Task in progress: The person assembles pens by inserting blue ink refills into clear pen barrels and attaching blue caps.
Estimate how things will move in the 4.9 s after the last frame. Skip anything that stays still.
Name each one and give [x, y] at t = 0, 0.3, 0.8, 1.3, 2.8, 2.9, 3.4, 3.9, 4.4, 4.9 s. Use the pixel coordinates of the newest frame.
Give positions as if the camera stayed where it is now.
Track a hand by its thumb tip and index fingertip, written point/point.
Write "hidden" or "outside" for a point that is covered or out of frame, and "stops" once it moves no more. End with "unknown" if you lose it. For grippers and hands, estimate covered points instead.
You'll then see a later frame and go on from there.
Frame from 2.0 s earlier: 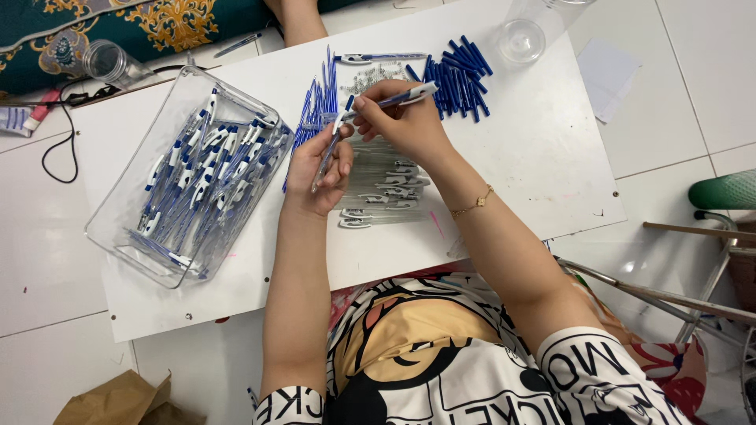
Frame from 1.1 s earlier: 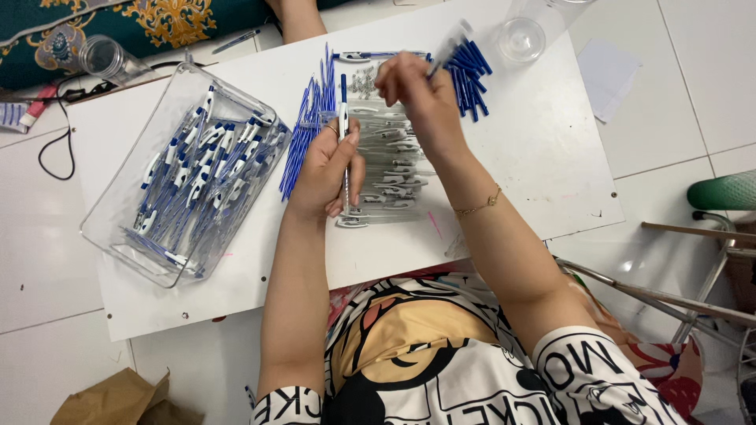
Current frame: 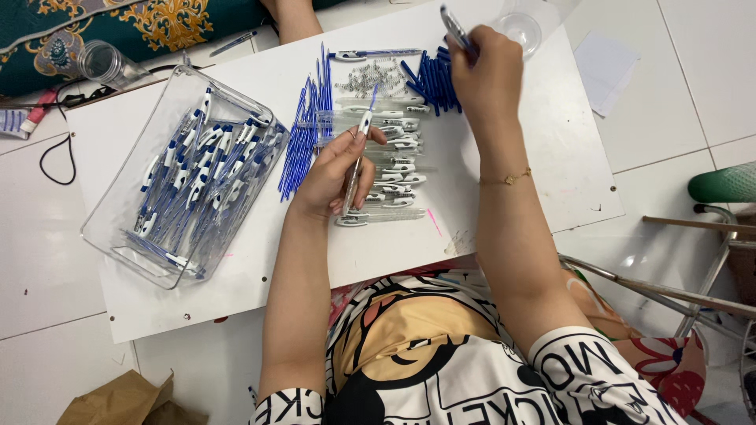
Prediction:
blue and white retractable pen: [461, 35] [388, 77] [462, 30] [442, 40] [415, 65] [415, 64] [414, 66] [409, 66] [402, 72] [404, 64]
clear pen barrel with white clip: [356, 165] [347, 152] [340, 156] [351, 104] [342, 165] [348, 171] [352, 189] stops
thin blue ink refill: [361, 139] [381, 110] [410, 64] [403, 72] hidden hidden hidden hidden hidden hidden
left hand: [365, 134]/[384, 144] [355, 133]/[377, 143] [348, 122]/[375, 136] [361, 79]/[383, 96] [345, 168]/[349, 150] [348, 175]/[355, 155] [366, 183]/[371, 155] [213, 162]/[193, 146] [212, 171]/[198, 171] [202, 127]/[204, 110]
right hand: [454, 37]/[467, 63] [358, 93]/[379, 123] [438, 25]/[428, 45] [427, 40]/[421, 58] [423, 64]/[404, 45] [424, 66]/[407, 45] [422, 64]/[410, 48] [415, 65]/[406, 56] [416, 77]/[405, 67] [413, 72]/[406, 63]

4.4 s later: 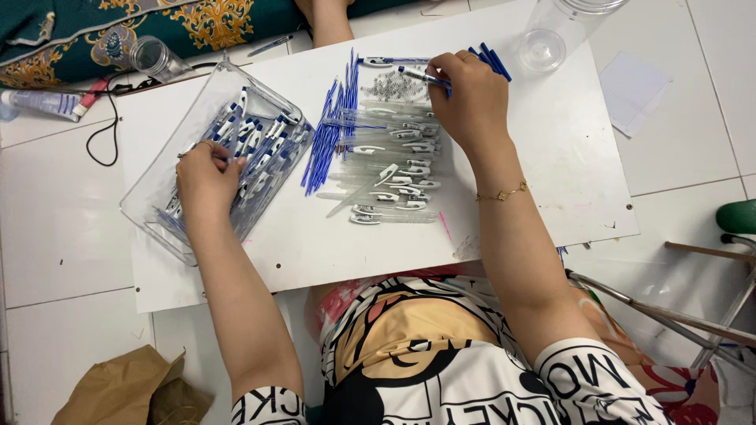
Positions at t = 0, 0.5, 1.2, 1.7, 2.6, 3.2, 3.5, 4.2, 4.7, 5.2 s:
blue and white retractable pen: [428, 78] [431, 71] [459, 64] [422, 90] [391, 136] [400, 99] [449, 64] [403, 105] [393, 124] [409, 76]
clear pen barrel with white clip: hidden [214, 86] [281, 102] [360, 119] [334, 119] [360, 164] [354, 148] [337, 139] [345, 138] [356, 149]
dark blue pen cap: hidden hidden hidden [356, 73] [326, 79] [365, 91] [385, 98] [358, 87] [345, 79] [379, 90]
left hand: [242, 161]/[229, 159] [236, 120]/[239, 104] [300, 93]/[307, 102] [356, 107]/[370, 117] [314, 109]/[346, 125] [372, 129]/[389, 152] [361, 123]/[371, 138] [339, 112]/[350, 119] [335, 108]/[354, 116] [361, 119]/[373, 137]
right hand: [441, 84]/[430, 74] [439, 79]/[433, 70] [447, 59]/[436, 71] [393, 80]/[396, 92] [357, 115]/[362, 127] [374, 103]/[385, 132] [430, 51]/[423, 107] [372, 97]/[366, 100] [362, 106]/[366, 113] [382, 85]/[381, 106]

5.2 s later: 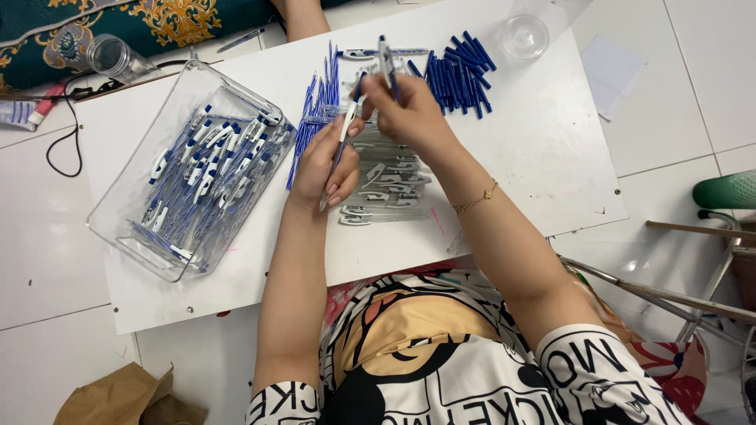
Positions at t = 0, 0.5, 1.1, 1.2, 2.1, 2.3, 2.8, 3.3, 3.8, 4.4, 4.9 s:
blue and white retractable pen: [390, 71] [476, 38] [387, 93] [373, 90] [473, 27] [468, 32] [438, 42] [420, 56] [403, 70] [399, 72] [393, 78]
clear pen barrel with white clip: [339, 151] [342, 157] [354, 159] [346, 159] [352, 98] [351, 98] [295, 152] [251, 235] [348, 186] hidden hidden
thin blue ink refill: hidden [348, 139] hidden hidden [419, 63] [419, 67] [388, 82] hidden hidden hidden hidden
left hand: [343, 119]/[356, 137] [348, 119]/[361, 139] [359, 134]/[379, 143] [360, 127]/[374, 142] [357, 77]/[370, 92] [357, 84]/[371, 95] [303, 134]/[307, 150] [250, 211]/[265, 214] [357, 179]/[353, 166] [263, 133]/[264, 123] [208, 190]/[202, 179]
right hand: [363, 82]/[362, 104] [461, 45]/[477, 73] [376, 86]/[375, 116] [362, 97]/[375, 132] [452, 28]/[469, 56] [451, 34]/[464, 58] [408, 50]/[442, 76] [323, 166]/[320, 170] [394, 65]/[397, 59] [398, 73]/[396, 67] [391, 80]/[391, 74]

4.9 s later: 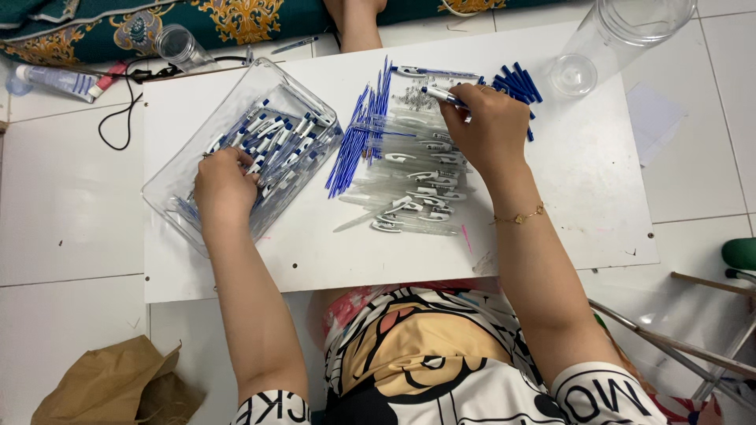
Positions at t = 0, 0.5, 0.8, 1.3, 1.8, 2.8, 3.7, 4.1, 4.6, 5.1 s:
blue and white retractable pen: [451, 99] [517, 104] [489, 122] [449, 131] [431, 166] [508, 104] [439, 154] [494, 82] [516, 66] [510, 86]
clear pen barrel with white clip: [242, 168] [265, 143] [376, 109] [390, 114] [395, 114] [400, 132] [395, 131] [406, 130] [407, 132] [381, 122]
dark blue pen cap: hidden hidden [373, 70] [393, 74] [405, 77] [421, 94] [416, 84] [434, 88] hidden hidden
left hand: [255, 180]/[252, 169] [255, 142]/[251, 115] [380, 111]/[396, 98] [397, 118]/[412, 98] [397, 119]/[403, 103] [402, 135]/[415, 132] [397, 131]/[397, 118] [410, 133]/[421, 123] [415, 133]/[427, 125] [389, 121]/[397, 118]
right hand: [449, 100]/[450, 95] [525, 66]/[464, 68] [438, 100]/[439, 86] [410, 115]/[411, 113] [401, 128]/[409, 138] [519, 70]/[460, 106] [412, 117]/[418, 130] [462, 79]/[441, 89] [489, 71]/[517, 100] [498, 105]/[516, 117]

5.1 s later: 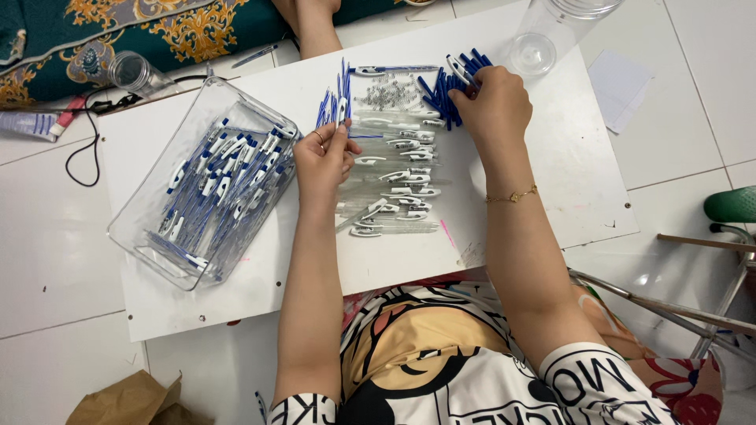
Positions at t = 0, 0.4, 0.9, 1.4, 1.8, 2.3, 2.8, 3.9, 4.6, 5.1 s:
blue and white retractable pen: [464, 74] [425, 69] [410, 84] [459, 54] [469, 49] [396, 113] [325, 174] [429, 70] [469, 91] [406, 126]
clear pen barrel with white clip: [339, 128] [360, 142] [366, 126] [349, 105] [331, 114] [240, 222] [254, 221] hidden hidden hidden
clear pen barrel with white clip: hidden hidden hidden hidden hidden hidden hidden [246, 154] [303, 124] [346, 129]
thin blue ink refill: hidden hidden [397, 117] [415, 91] [426, 76] hidden hidden hidden hidden hidden
dark blue pen cap: hidden hidden hidden hidden hidden hidden hidden hidden [309, 87] [342, 86]
left hand: [346, 126]/[355, 121] [370, 141]/[375, 150] [359, 134]/[364, 120] [358, 107]/[359, 96] [340, 117]/[342, 103] [244, 226]/[238, 213] [265, 225]/[260, 209] [256, 156]/[247, 159] [316, 125]/[332, 126] [336, 116]/[352, 128]
right hand: [455, 94]/[474, 105] [418, 83]/[418, 92] [400, 105]/[399, 115] [452, 68]/[448, 84] [461, 59]/[452, 69] [354, 161]/[353, 154] [335, 163]/[319, 160] [435, 76]/[431, 68] [445, 51]/[400, 86] [366, 109]/[371, 126]

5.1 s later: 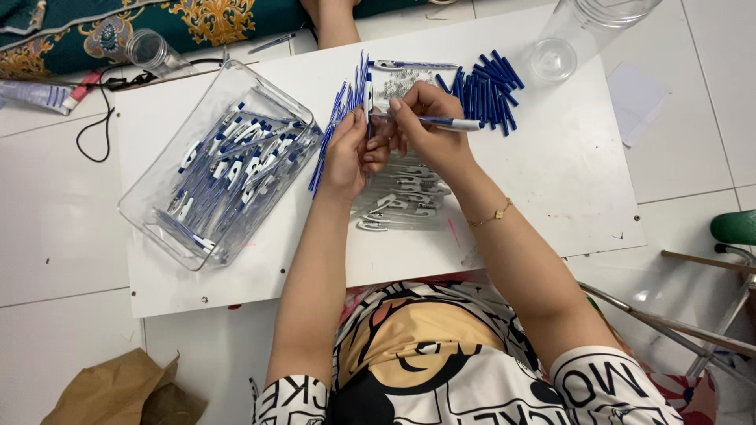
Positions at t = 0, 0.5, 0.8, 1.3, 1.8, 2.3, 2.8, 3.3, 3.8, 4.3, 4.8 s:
blue and white retractable pen: [431, 120] [415, 146] [454, 120] [422, 99] [486, 88] [429, 116] [409, 154] [468, 70] [528, 50] [500, 63] [426, 89]
clear pen barrel with white clip: [369, 120] [365, 113] [376, 128] [394, 145] [383, 139] [369, 134] [371, 128] [386, 134] [393, 141] [390, 140] [392, 114]
dark blue pen cap: [369, 77] [365, 75] [384, 90] [395, 93] [405, 96] [385, 86] [382, 84] [405, 88] [488, 60] hidden hidden
left hand: [359, 106]/[375, 120] [358, 109]/[375, 120] [374, 122]/[386, 135] [396, 134]/[404, 149] [383, 131]/[396, 144] [369, 117]/[378, 128] [369, 122]/[382, 135] [390, 128]/[403, 140] [398, 135]/[412, 146] [397, 135]/[410, 147] [390, 109]/[394, 110]
right hand: [393, 101]/[396, 118] [379, 118]/[389, 129] [421, 86]/[414, 115] [400, 94]/[428, 122] [489, 48]/[428, 88] [401, 95]/[395, 111] [379, 118]/[386, 127] [441, 65]/[431, 80] [494, 39]/[492, 57] [487, 70]/[507, 92] [405, 98]/[388, 110]

